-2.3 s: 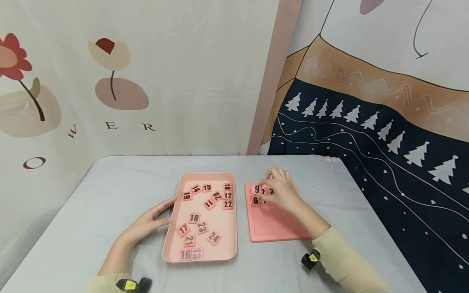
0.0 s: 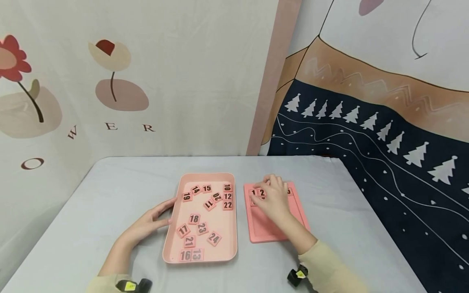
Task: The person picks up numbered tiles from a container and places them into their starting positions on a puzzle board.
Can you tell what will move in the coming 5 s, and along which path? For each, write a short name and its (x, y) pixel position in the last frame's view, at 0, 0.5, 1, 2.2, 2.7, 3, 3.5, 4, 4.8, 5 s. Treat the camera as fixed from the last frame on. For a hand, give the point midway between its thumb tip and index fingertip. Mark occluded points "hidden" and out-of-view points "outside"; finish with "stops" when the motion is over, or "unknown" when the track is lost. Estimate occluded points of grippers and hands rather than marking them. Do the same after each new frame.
pink number 10 tile: (228, 188) (228, 188) (227, 188) (223, 191) (223, 184) (228, 183) (248, 195) (275, 199) (293, 199) (293, 198)
right hand: (245, 192) (223, 189) (219, 188) (216, 194) (217, 186) (223, 185) (243, 196) (269, 201) (288, 201) (288, 200)

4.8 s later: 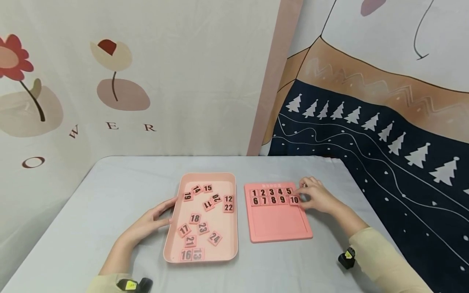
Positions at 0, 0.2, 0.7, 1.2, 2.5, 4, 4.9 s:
pink number 11 tile: (208, 204) (208, 204) (208, 204) (208, 204) (208, 204) (208, 209) (226, 195)
right hand: (289, 201) (289, 200) (287, 200) (278, 197) (207, 201) (203, 208) (222, 199)

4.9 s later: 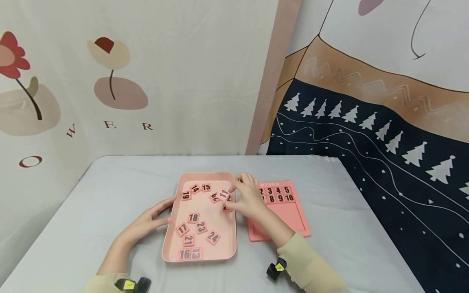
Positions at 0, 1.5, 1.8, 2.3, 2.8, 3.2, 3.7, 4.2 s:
pink number 11 tile: (224, 195) (258, 212) (257, 211) stops
right hand: (220, 199) (254, 219) (252, 219) (252, 216) (244, 200) (227, 193) (220, 197) (222, 199)

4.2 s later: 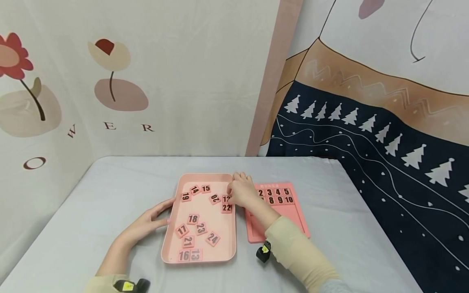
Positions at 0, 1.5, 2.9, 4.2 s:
pink number 12 tile: (226, 199) (232, 198) (265, 210) (264, 210)
right hand: (222, 200) (227, 202) (261, 213) (254, 208)

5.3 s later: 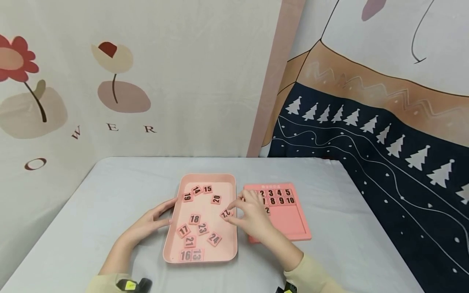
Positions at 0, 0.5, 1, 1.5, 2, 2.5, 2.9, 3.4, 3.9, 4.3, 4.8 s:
pink number 13 tile: (197, 255) (197, 255) (197, 255) (197, 255) (197, 255) (195, 255) (194, 256) (196, 253) (202, 247) (204, 247) (222, 225)
right hand: (220, 216) (205, 221) (193, 235) (191, 245) (194, 251) (195, 255) (191, 255) (190, 255) (196, 249) (198, 249) (213, 230)

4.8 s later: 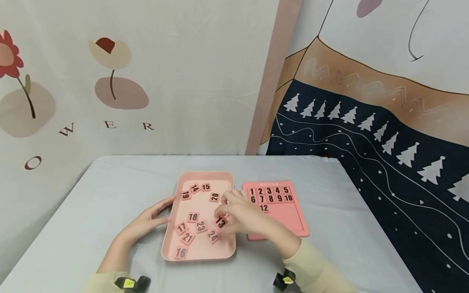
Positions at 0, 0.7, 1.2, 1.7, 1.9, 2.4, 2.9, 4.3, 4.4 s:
pink number 13 tile: (221, 222) (267, 206) (274, 208) stops
right hand: (211, 227) (259, 208) (268, 210) (267, 208) (265, 207) (266, 207) (267, 205) (232, 192) (223, 192)

